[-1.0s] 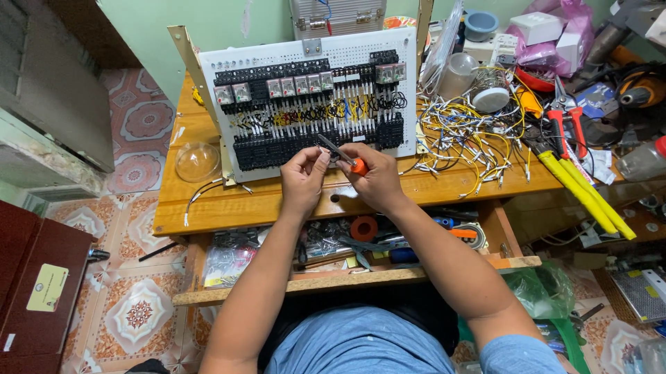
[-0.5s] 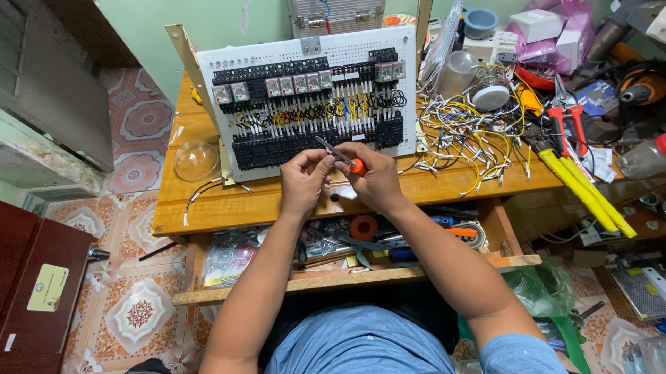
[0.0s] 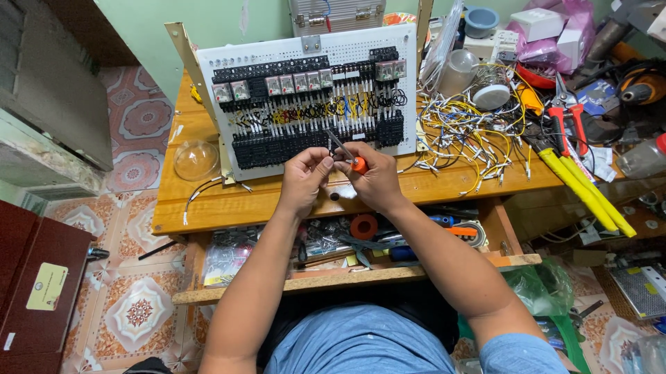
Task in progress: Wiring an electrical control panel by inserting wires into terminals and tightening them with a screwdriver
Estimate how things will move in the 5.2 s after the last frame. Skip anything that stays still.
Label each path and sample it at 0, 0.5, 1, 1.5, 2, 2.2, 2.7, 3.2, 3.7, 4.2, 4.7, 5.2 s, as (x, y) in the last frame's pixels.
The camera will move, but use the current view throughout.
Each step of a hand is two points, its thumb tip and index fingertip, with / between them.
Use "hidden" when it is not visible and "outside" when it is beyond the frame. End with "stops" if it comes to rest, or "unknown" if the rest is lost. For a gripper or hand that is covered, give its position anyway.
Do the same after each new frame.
short black wire with white ferrules: (331, 152) (333, 155) (276, 127) (249, 115) (253, 114) (254, 112) (254, 114) (256, 118) (256, 112) stops
left hand: (332, 157)/(332, 155) (333, 160)/(333, 156) (282, 131)/(285, 130) (253, 121)/(251, 122) (256, 118)/(256, 120) stops

